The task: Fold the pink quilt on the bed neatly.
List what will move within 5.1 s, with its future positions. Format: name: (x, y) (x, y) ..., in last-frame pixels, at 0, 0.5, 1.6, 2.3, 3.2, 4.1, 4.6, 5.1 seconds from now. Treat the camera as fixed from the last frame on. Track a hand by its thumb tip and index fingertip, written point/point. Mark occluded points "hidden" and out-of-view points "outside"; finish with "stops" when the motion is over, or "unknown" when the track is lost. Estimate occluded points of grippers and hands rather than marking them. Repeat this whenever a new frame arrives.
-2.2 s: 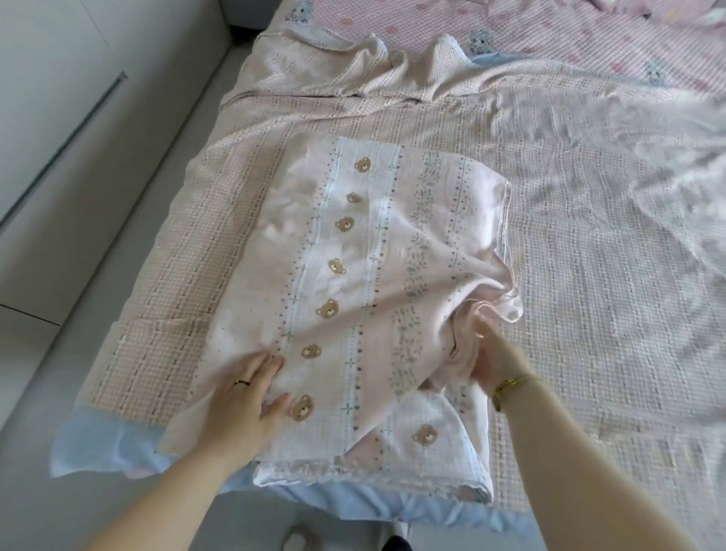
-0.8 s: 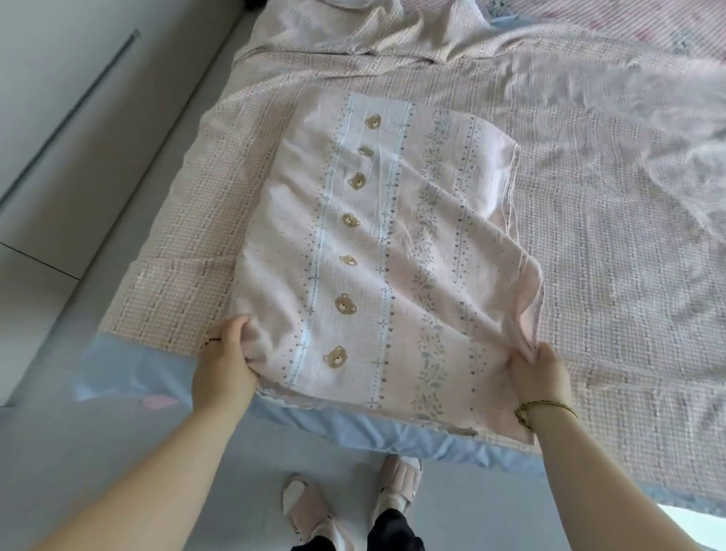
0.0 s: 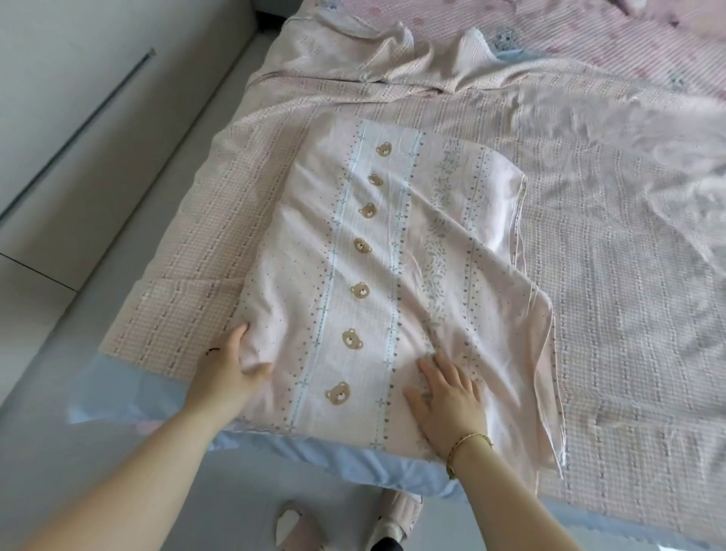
pink quilt with teddy bear print: (391, 284) (393, 278) (403, 239) (393, 234) outside (414, 256) (406, 235) (414, 204)
left hand: (272, 357)/(243, 317) (360, 263)/(344, 228) (378, 178)/(368, 154) (350, 124)/(347, 139) outside (422, 336)/(435, 297) (460, 240)/(461, 239) (520, 208)/(535, 191)
right hand: (402, 376)/(418, 352) (520, 250)/(519, 243) (496, 195)/(503, 206) (477, 171)/(478, 181) outside (529, 324)/(555, 320) (483, 295)/(478, 279) (459, 291)/(453, 269)

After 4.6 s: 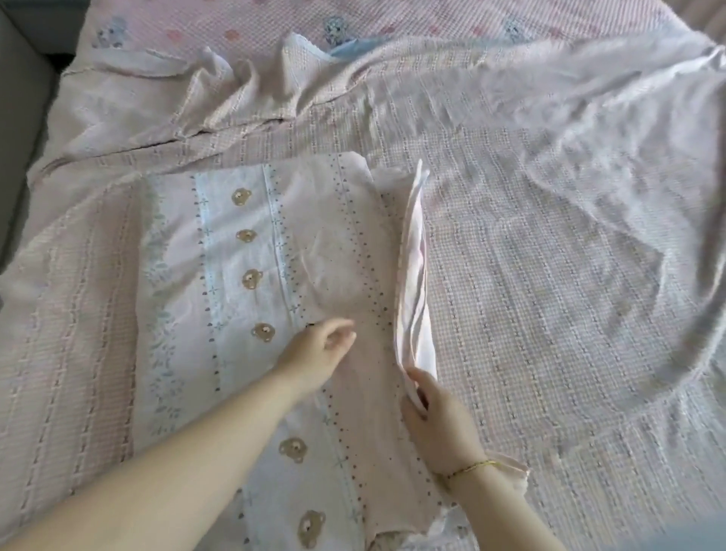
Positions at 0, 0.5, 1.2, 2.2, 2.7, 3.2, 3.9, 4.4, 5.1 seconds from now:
pink quilt with teddy bear print: (289, 347) (288, 298) (307, 336) (292, 342) (281, 287) (273, 243) (278, 238) (279, 239) (277, 223)
left hand: (354, 328)/(357, 315) (409, 244)/(419, 217) (427, 323)/(429, 315) (399, 336)/(399, 295) unknown
right hand: (401, 387)/(390, 364) (373, 395)/(360, 358) (401, 453)/(386, 433) (398, 440)/(392, 423) unknown

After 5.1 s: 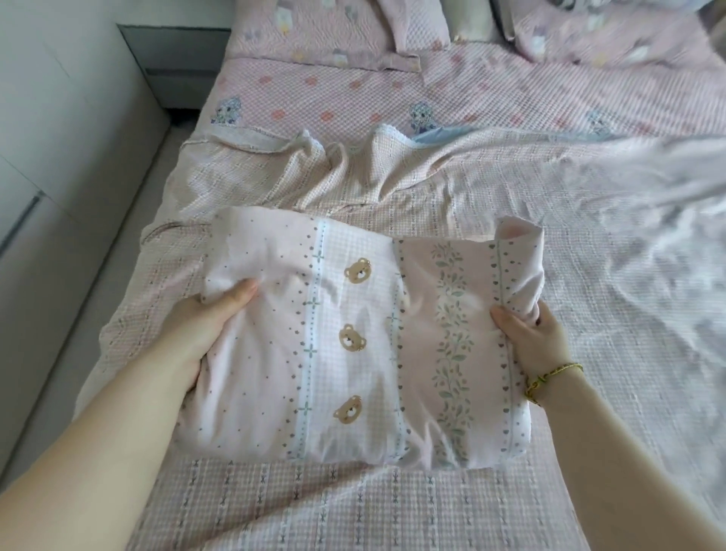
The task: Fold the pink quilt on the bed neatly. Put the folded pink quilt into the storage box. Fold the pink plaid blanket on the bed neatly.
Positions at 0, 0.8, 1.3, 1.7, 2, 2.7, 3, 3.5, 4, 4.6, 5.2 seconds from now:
pink quilt with teddy bear print: (365, 341) hidden hidden hidden hidden outside outside outside hidden hidden hidden

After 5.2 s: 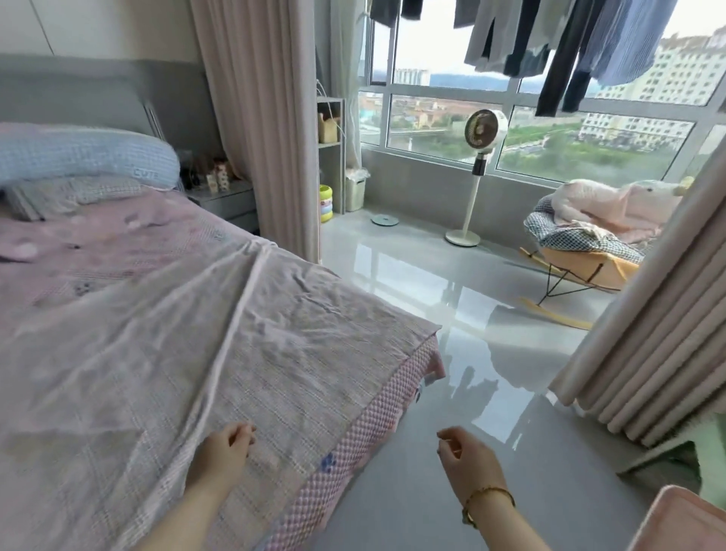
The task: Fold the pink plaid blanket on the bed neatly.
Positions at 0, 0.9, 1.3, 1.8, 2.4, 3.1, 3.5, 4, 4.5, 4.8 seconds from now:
pink plaid blanket: (170, 381) (170, 381) (170, 381) (170, 381) (235, 279) (234, 276) (287, 256) (308, 267) (320, 301) (329, 306)
left hand: (247, 421)/(259, 427) (380, 301)/(380, 310) (346, 283)/(337, 283) (304, 263)/(288, 271) (264, 267)/(248, 276) (256, 268)/(243, 278) (267, 273)/(255, 275) (312, 268)/(310, 275) (343, 308)/(344, 306) (353, 314)/(355, 308)
right hand: (440, 437)/(431, 429) (463, 284)/(456, 286) (421, 262)/(416, 240) (343, 250)/(342, 245) (261, 235)/(259, 234) (248, 226)/(247, 226) (283, 230)/(277, 231) (350, 257)/(346, 267) (392, 301)/(384, 296) (394, 296)/(394, 300)

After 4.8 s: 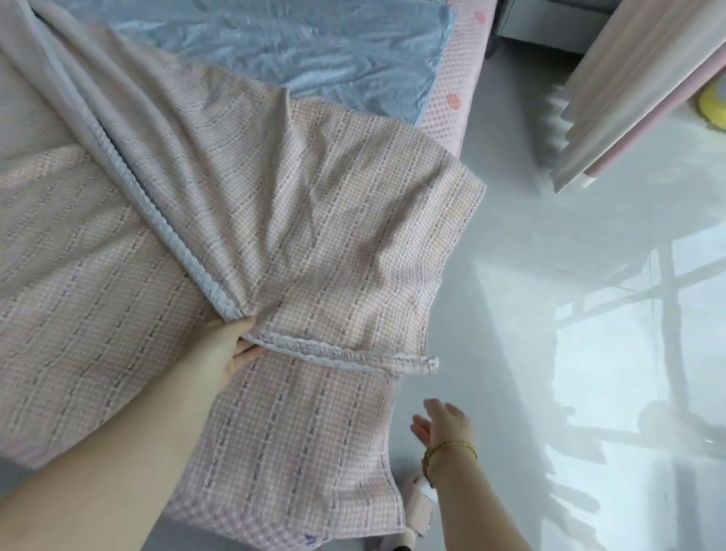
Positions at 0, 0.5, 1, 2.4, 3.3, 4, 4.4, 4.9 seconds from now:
pink plaid blanket: (198, 256) (213, 242) (211, 259) (206, 256) (184, 243) (169, 236) (163, 255) (146, 244)
left hand: (257, 320)/(260, 317) (252, 345)/(258, 343) (241, 423)/(249, 407) (127, 363)/(158, 313) (102, 271)/(128, 261) outside outside outside
right hand: (421, 398)/(425, 397) (375, 368)/(371, 369) (381, 477)/(377, 487) (149, 386)/(164, 347) (166, 381)/(154, 374) (109, 530)/(94, 478) outside/(12, 459) outside

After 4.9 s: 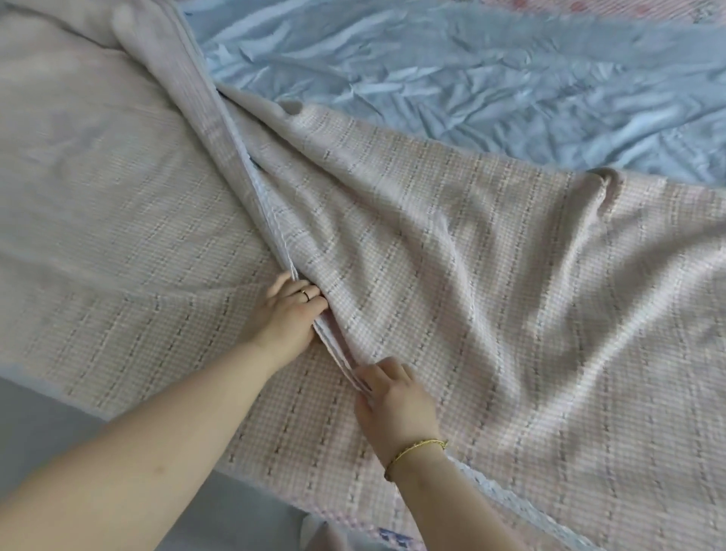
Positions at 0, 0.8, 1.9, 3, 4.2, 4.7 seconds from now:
pink plaid blanket: (329, 284) (251, 234) (163, 275) (40, 181) outside outside
left hand: (308, 318)/(314, 317) (229, 232)/(213, 231) (126, 371)/(115, 387) outside outside outside
right hand: (359, 383)/(347, 375) (284, 289)/(280, 287) (164, 446)/(169, 452) (52, 189)/(76, 159) outside outside

